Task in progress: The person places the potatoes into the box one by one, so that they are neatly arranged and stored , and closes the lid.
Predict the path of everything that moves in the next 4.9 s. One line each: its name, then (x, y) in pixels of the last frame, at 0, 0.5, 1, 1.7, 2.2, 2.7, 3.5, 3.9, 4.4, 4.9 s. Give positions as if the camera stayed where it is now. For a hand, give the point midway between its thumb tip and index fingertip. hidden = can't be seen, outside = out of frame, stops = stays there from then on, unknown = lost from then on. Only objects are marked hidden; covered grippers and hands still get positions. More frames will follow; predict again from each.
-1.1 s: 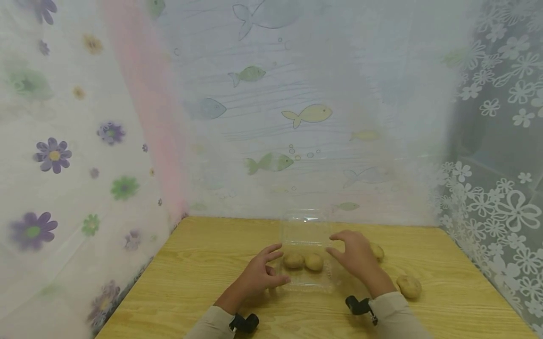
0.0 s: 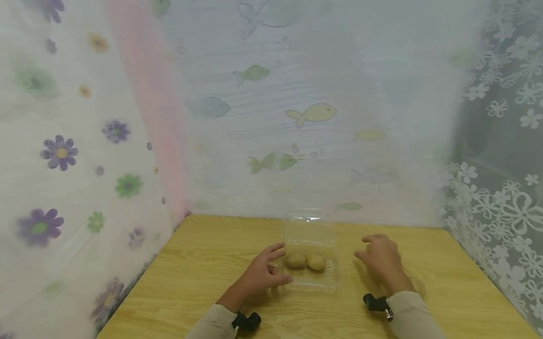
yellow-brown potato: (376, 252) (376, 252) (372, 250) (373, 250) (374, 250) (374, 250) (375, 247) (371, 240) (368, 237) (361, 237)
right hand: (355, 246) (361, 246) (365, 248) (370, 249) (370, 249) (370, 248) (367, 243) (363, 238) (358, 234) (350, 233)

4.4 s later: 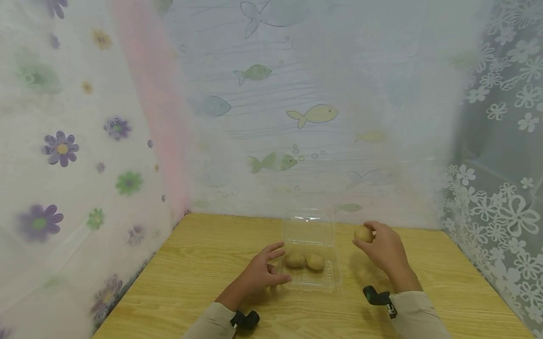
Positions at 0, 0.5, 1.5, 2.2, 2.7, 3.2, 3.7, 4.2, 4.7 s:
yellow-brown potato: (363, 234) (356, 234) (344, 242) (338, 246) (330, 251) (324, 255) (319, 262) (315, 266) (309, 271)
right hand: (355, 232) (348, 231) (334, 240) (331, 245) (324, 250) (319, 256) (314, 263) (310, 268) (306, 271)

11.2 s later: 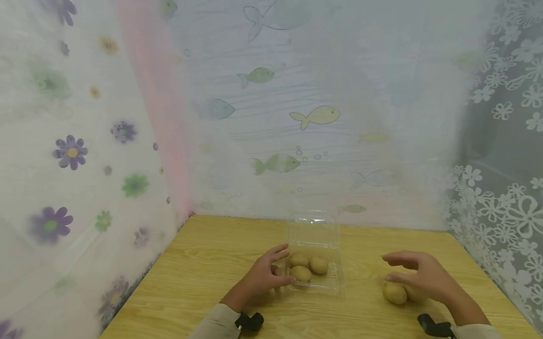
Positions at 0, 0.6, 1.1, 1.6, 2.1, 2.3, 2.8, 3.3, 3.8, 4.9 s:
yellow-brown potato: (395, 293) (395, 293) (395, 293) (395, 293) (394, 291) (394, 291) (393, 288) (393, 281) (392, 277) (375, 256)
right hand: (381, 263) (395, 271) (395, 284) (394, 287) (391, 288) (390, 287) (389, 284) (387, 276) (386, 274) (366, 256)

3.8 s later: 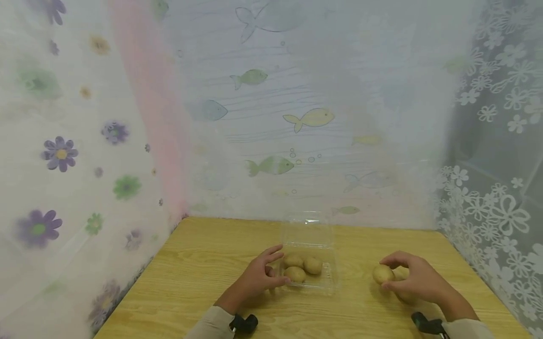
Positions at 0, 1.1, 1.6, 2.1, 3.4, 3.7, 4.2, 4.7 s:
yellow-brown potato: (384, 275) (366, 255) (354, 250) (341, 255) (322, 270) (322, 271) stops
right hand: (378, 273) (359, 255) (347, 251) (334, 257) (317, 270) (317, 271) stops

